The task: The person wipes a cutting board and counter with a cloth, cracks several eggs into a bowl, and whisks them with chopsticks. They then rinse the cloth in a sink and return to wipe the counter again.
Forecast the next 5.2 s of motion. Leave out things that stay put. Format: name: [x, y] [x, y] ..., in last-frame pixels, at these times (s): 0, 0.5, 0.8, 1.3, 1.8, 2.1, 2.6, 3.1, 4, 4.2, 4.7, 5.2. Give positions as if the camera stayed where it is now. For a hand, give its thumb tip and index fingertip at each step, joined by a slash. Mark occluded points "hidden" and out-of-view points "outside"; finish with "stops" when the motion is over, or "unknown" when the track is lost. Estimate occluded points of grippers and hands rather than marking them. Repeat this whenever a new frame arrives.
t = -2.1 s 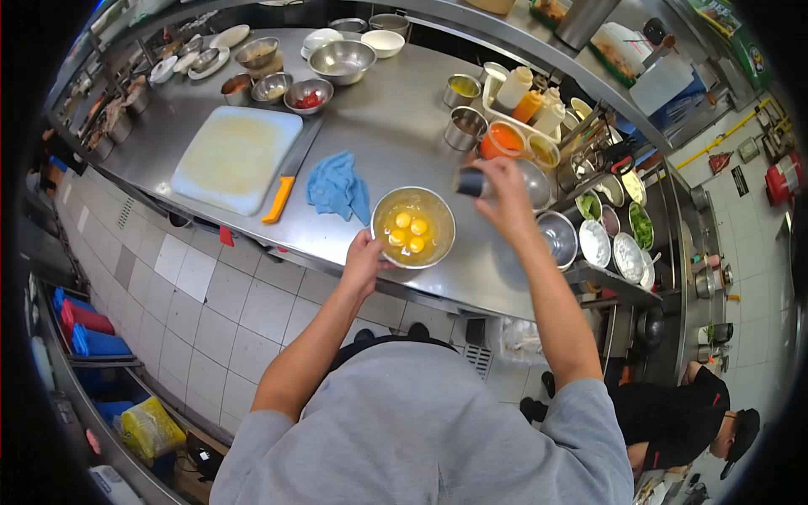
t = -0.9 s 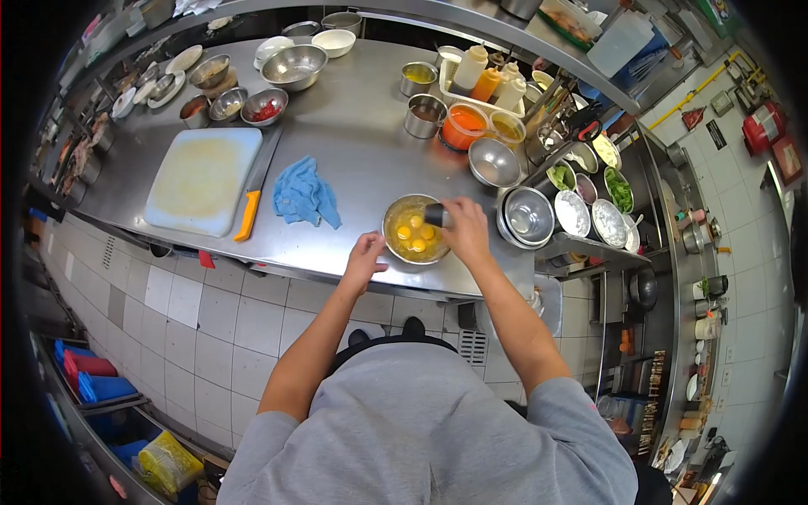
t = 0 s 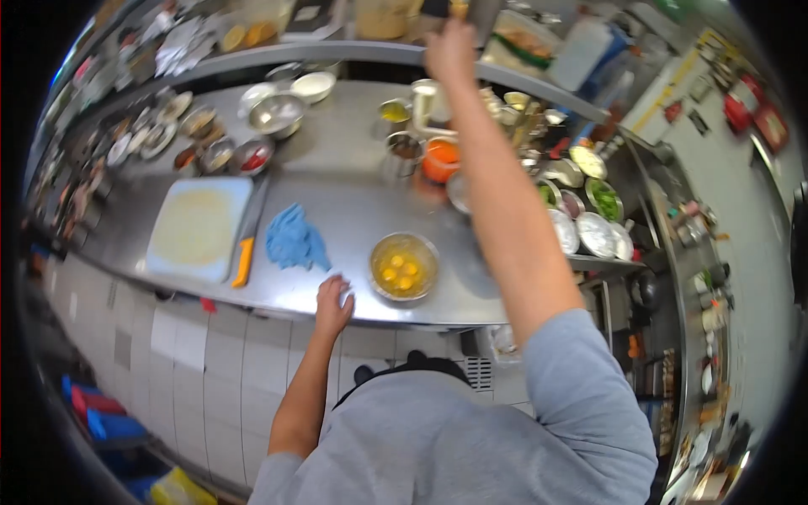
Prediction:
steel mixing bowl with eggs: [404, 266] [404, 266] [404, 266] [404, 266] [404, 266] [404, 266] [404, 266] [404, 266] [402, 266] [403, 268] [395, 276] [387, 278]
small blue cleaning cloth: [295, 239] [314, 259] [301, 291] [280, 242] stops
pair of long wooden chopsticks: hidden hidden hidden hidden hidden hidden hidden [612, 160] [438, 251] [466, 256] [464, 275] [453, 282]
left hand: [350, 297]/[346, 286] [317, 264]/[309, 261] [293, 274]/[291, 267] [292, 236]/[276, 223] [340, 302]/[333, 299] [360, 349]/[344, 346] [363, 365]/[351, 362] [373, 315]/[364, 311] [384, 289]/[382, 293] [385, 288]/[380, 293] [379, 299]/[374, 303] [373, 302]/[368, 306]
right hand: [430, 38]/[455, 22] [324, 269]/[324, 231] [299, 287]/[293, 280] [391, 261]/[383, 243] [569, 135]/[566, 133] [543, 94]/[534, 94] [586, 79]/[582, 78] [637, 126]/[633, 128] [431, 250]/[431, 246] [460, 252]/[457, 248] [465, 269]/[462, 269] [450, 277]/[447, 278]

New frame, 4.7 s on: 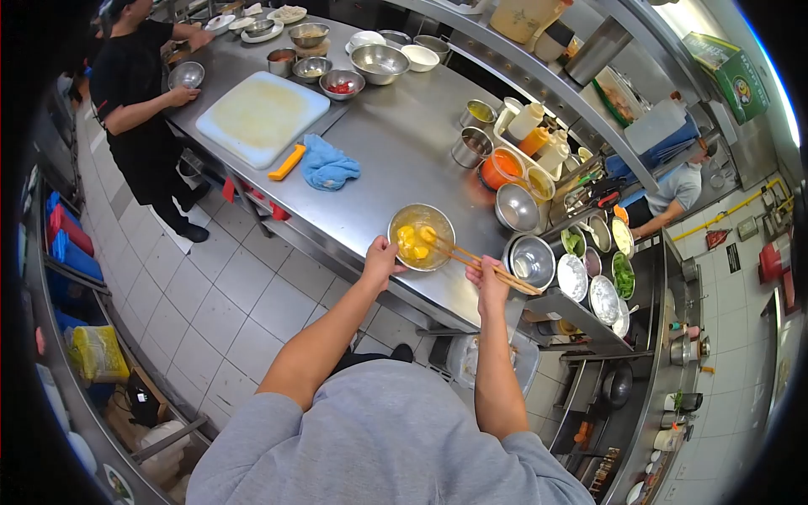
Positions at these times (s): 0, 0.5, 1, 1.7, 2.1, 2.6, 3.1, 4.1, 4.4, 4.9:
steel mixing bowl with eggs: [420, 237] [413, 235] [420, 239] [433, 252] [441, 265] [463, 283] [492, 318] [485, 430] [471, 447] [473, 453]
pair of long wooden chopsticks: [482, 264] [470, 265] [483, 265] [495, 286] [500, 304] [514, 324] [538, 362] [480, 491] [457, 503] outside
left hand: [398, 247]/[392, 248] [391, 248]/[385, 248] [397, 249]/[391, 251] [408, 256]/[402, 257] [416, 267]/[411, 267] [441, 282]/[437, 282] [475, 316]/[471, 316] [481, 420]/[481, 419] [469, 439]/[472, 437] [469, 439]/[469, 438]
right hand: [486, 258]/[483, 258] [470, 259]/[467, 259] [480, 261]/[477, 260] [494, 273]/[490, 273] [502, 293]/[498, 293] [514, 314]/[511, 311] [535, 356]/[532, 353] [487, 486]/[487, 482] [465, 499]/[464, 494] [465, 504]/[466, 501]

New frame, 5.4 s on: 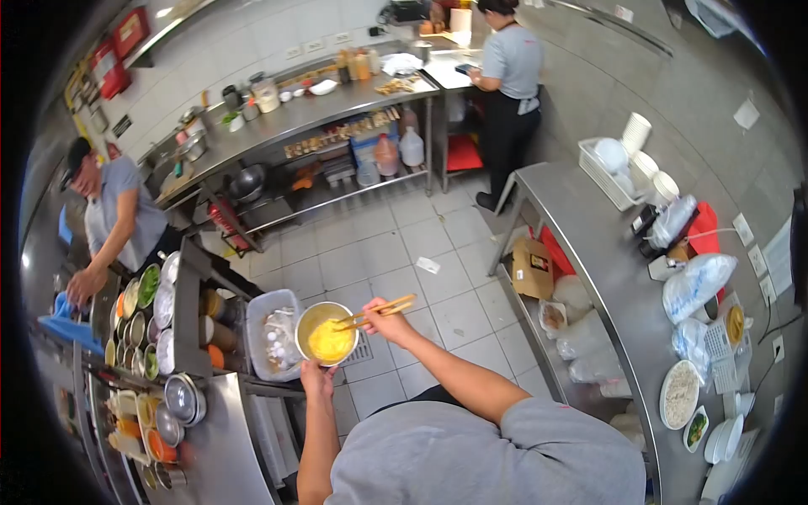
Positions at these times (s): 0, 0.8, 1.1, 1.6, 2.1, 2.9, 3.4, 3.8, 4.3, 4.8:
steel mixing bowl with eggs: [327, 333] [371, 301] [364, 303] [294, 376] [238, 476] [227, 491] stops
pair of long wooden chopsticks: [375, 313] [420, 271] [408, 267] [323, 333] [239, 439] [207, 453] [205, 448] [209, 453] [206, 451] [212, 454]
left hand: [321, 357]/[317, 352] [368, 322]/[366, 319] [362, 329]/[358, 324] [298, 399]/[293, 395] [254, 491]/[257, 496] outside [244, 504]/[250, 501] [239, 502]/[247, 501] outside outside
right hand: [363, 313]/[363, 314] [414, 269]/[412, 273] [401, 264]/[400, 267] [313, 334]/[313, 336] [233, 439]/[234, 440] [206, 459]/[208, 460] [201, 450]/[203, 451] [203, 454]/[206, 454] stops

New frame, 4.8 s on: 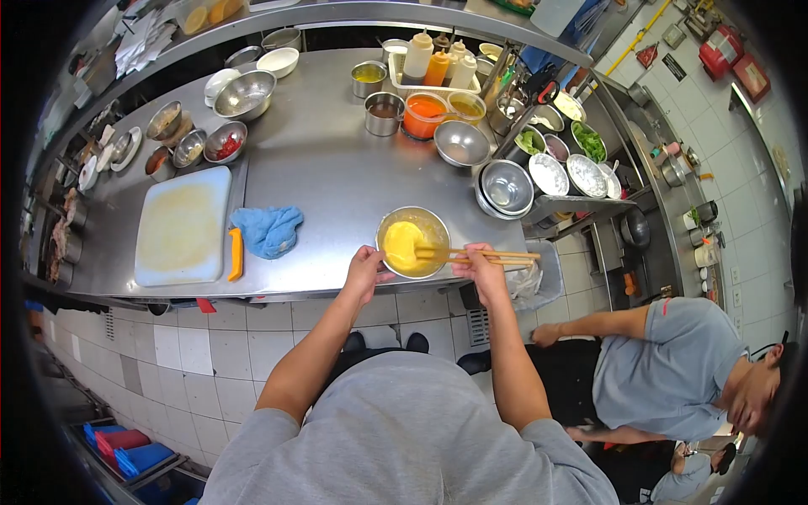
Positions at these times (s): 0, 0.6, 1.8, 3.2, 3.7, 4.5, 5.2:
steel mixing bowl with eggs: [413, 242] [414, 241] [392, 232] [366, 213] [323, 134] [394, 159] [413, 158]
small blue cleaning cloth: [268, 231] [268, 231] [268, 231] [268, 231] [268, 231] [268, 231] [298, 183]
pair of long wooden chopsticks: [477, 256] [485, 248] [459, 239] [521, 235] [565, 264] [542, 248] [470, 202]
left hand: [384, 251]/[381, 255] [391, 256]/[385, 257] [373, 254]/[367, 256] [355, 238]/[350, 239] [314, 149]/[311, 151] [372, 160]/[372, 160] [313, 183]/[298, 166]
right hand: [475, 247]/[471, 245] [479, 243]/[475, 242] [451, 231]/[447, 233] [538, 232]/[531, 228] [582, 272]/[578, 266] [560, 256]/[557, 250] [494, 202]/[489, 199]

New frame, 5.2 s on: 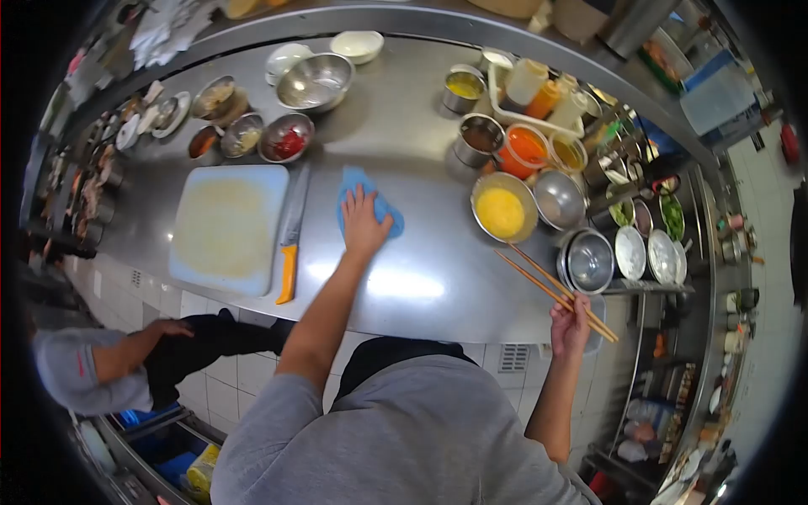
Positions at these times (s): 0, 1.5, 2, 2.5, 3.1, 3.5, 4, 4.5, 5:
small blue cleaning cloth: [369, 208] [471, 327] [597, 403] [532, 351] [494, 291] [496, 288] [492, 278] stops
pair of long wooden chopsticks: [558, 292] [623, 395] [640, 427] [653, 429] [694, 303] [702, 201] [684, 138] [667, 101] hidden
left hand: [388, 217]/[372, 192] [489, 347]/[499, 333] [599, 417]/[619, 400] [555, 371]/[554, 355] [507, 311]/[513, 291] [512, 307]/[516, 286] [516, 291]/[515, 271] stops
right hand: [582, 300]/[577, 294] [635, 404]/[633, 399] [635, 419]/[631, 418] [666, 436]/[664, 434] [699, 307]/[699, 298] [696, 190]/[694, 186] [669, 137]/[667, 138] [655, 117]/[651, 114] [638, 93]/[630, 91]

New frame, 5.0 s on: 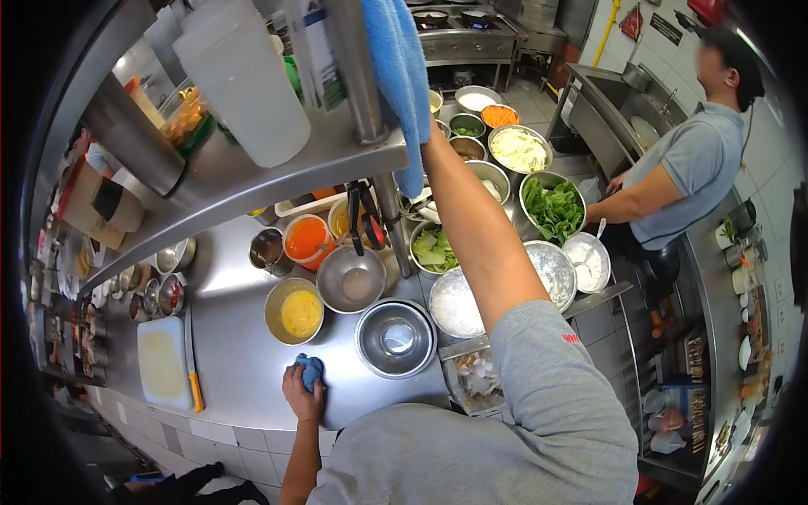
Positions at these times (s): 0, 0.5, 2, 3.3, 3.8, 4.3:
small blue cleaning cloth: [309, 371] [309, 372] [337, 406] [463, 408] [676, 375] [725, 353]
left hand: [316, 382]/[302, 367] [316, 382]/[302, 368] [343, 415]/[331, 399] [465, 418]/[462, 408] [678, 374]/[679, 363] [669, 300]/[666, 300]
right hand: [378, 103]/[375, 106] [391, 121]/[385, 127] outside [587, 468]/[583, 465] [672, 375]/[669, 367] [726, 347]/[730, 356]

